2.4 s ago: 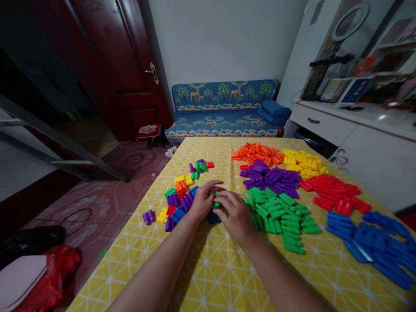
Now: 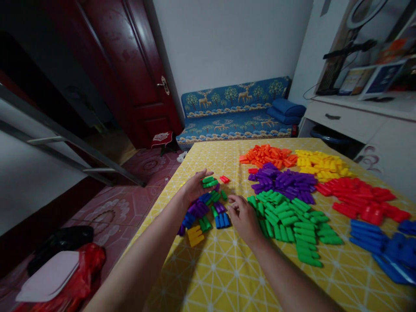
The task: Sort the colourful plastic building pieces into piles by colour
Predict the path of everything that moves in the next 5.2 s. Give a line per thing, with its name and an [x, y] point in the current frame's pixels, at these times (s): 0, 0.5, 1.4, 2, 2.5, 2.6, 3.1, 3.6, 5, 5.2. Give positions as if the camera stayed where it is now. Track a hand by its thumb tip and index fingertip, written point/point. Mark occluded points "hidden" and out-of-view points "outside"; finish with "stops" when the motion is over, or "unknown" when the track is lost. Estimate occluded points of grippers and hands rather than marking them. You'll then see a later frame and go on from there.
green ridged block: hidden [236, 200] [280, 193] hidden hidden hidden hidden hidden hidden hidden
green pronged block: [209, 182] [228, 190] [242, 194] [268, 213] [264, 215] hidden hidden hidden hidden hidden
left hand: [209, 171]/[213, 174] [235, 194]/[234, 186] [245, 195]/[246, 200] [272, 219]/[275, 210] [268, 213]/[274, 211] [263, 209]/[270, 208] [225, 187]/[227, 182] [224, 183]/[230, 178] [252, 174]/[254, 170] [249, 170]/[248, 169]
right hand: [230, 206]/[227, 198] [237, 203]/[233, 190] [279, 196]/[279, 192] [306, 201]/[302, 202] [304, 201]/[298, 200] [291, 203]/[283, 199] [235, 198]/[232, 196] [236, 197]/[231, 196] stops

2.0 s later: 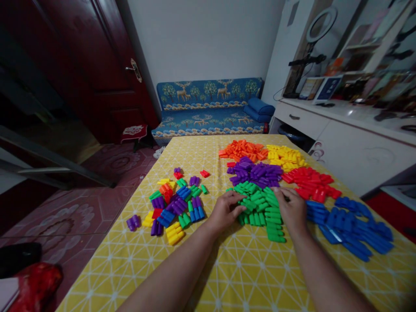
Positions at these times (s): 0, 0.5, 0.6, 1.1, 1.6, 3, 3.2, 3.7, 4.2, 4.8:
small red block: [205, 173] [205, 173] [205, 173] [205, 173] [206, 174] hidden hidden [208, 180] [208, 193] [209, 195]
small red block: [231, 165] [231, 165] [231, 165] [231, 165] [231, 165] [234, 163] [227, 160] [221, 183] [215, 190] [212, 188]
left hand: [248, 207]/[250, 199] [244, 202]/[250, 200] [240, 199]/[246, 197] [205, 181]/[207, 176] [204, 178]/[210, 173] [231, 167]/[232, 164] [228, 164]/[227, 163] [218, 183]/[212, 193] [195, 170]/[216, 179] [194, 170]/[218, 179]
right hand: [275, 189]/[272, 190] [274, 189]/[269, 188] [263, 191]/[257, 189] [215, 191]/[212, 189] [216, 190]/[211, 190] [217, 188]/[210, 191] [218, 188]/[212, 190] [220, 188]/[222, 180] [215, 192]/[214, 186] [217, 192]/[226, 175]

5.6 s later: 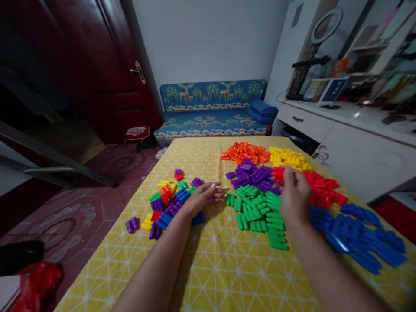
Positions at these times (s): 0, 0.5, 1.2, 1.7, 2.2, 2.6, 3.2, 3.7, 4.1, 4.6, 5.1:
small purple block: [133, 225] [133, 225] [133, 225] [133, 225] [147, 226] [160, 227] hidden hidden hidden hidden hidden
purple three-prong block: [197, 183] [197, 183] [197, 183] [197, 183] [197, 183] [197, 183] [200, 181] [201, 184] [201, 188] [202, 193] [214, 187]
purple ridged block: hidden hidden hidden hidden hidden hidden hidden [182, 208] [189, 195] [219, 198] [223, 195]
left hand: [216, 184]/[220, 184] [218, 185]/[222, 185] [218, 185]/[222, 185] [211, 178]/[212, 178] unknown

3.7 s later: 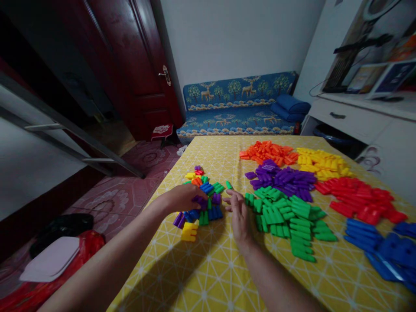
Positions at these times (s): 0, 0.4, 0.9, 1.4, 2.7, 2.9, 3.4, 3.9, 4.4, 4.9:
purple three-prong block: [220, 181] [221, 184] [222, 189] [233, 184] [296, 163] [299, 174] hidden hidden hidden hidden
purple ridged block: [202, 202] [208, 191] [237, 197] [242, 193] [297, 163] [300, 174] hidden hidden hidden hidden
small blue block: [207, 187] [207, 187] [207, 187] [207, 187] [207, 187] [207, 187] [207, 187] [208, 183] [210, 180] [203, 168]
left hand: [199, 206]/[208, 202] [208, 193]/[213, 191] [235, 192]/[233, 194] [233, 177]/[233, 177] [239, 177]/[244, 181] [238, 177]/[244, 181] [229, 179]/[236, 184] [215, 179]/[220, 170] [209, 183]/[214, 175] [204, 168]/[205, 159]
right hand: [235, 195]/[227, 191] [236, 195]/[228, 191] [234, 196]/[233, 189] [242, 193]/[241, 189] [295, 167]/[295, 162] [303, 176]/[296, 168] [236, 187]/[234, 188] [234, 190]/[232, 189] [221, 199]/[219, 208] [228, 194]/[225, 201]

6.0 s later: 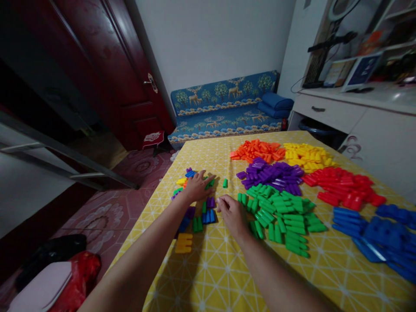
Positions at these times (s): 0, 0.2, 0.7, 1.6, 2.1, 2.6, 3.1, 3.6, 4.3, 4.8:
green three-prong block: [211, 182] [211, 181] [214, 174] [224, 184] [229, 189] [230, 190] [229, 196] [228, 192] [311, 196] [306, 201]
bunch of green blocks: [205, 185] [206, 185] [212, 176] [222, 193] [221, 194] [224, 191] [215, 183] [215, 183] [222, 185] [237, 188]
left hand: [214, 190]/[215, 176] [213, 186]/[216, 178] [218, 179]/[220, 171] [220, 176]/[228, 180] [218, 174]/[224, 186] [227, 177]/[225, 190] [204, 174]/[213, 182] [202, 180]/[214, 175] [219, 175]/[224, 177] [235, 183]/[239, 179]
right hand: [218, 198]/[217, 206] [218, 198]/[217, 206] [236, 190]/[230, 191] [241, 190]/[238, 186] [227, 193]/[233, 182] [233, 190]/[236, 191] [232, 192]/[233, 191] [229, 193]/[232, 188] [317, 189]/[317, 189] [308, 197]/[306, 197]

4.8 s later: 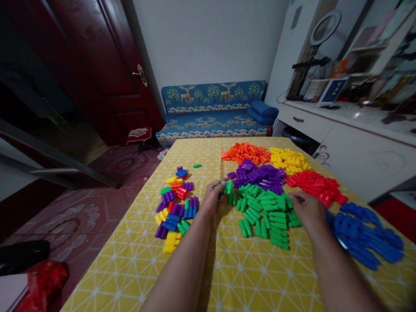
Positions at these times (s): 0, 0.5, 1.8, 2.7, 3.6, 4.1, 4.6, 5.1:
single green peg: [197, 166] [197, 166] [197, 166] [197, 166] [201, 165] [245, 183] hidden hidden
bunch of green blocks: [228, 187] [234, 196] [235, 200] hidden hidden hidden hidden hidden
left hand: [227, 182]/[230, 179] [244, 198]/[245, 194] [205, 172]/[220, 168] [204, 175]/[208, 174] [201, 172]/[206, 171] [241, 187]/[246, 185] [230, 177]/[234, 176] [187, 175]/[192, 172]
right hand: [290, 196]/[288, 196] [292, 193]/[289, 193] [251, 199]/[249, 195] [217, 187]/[215, 186] [214, 189]/[209, 189] unknown

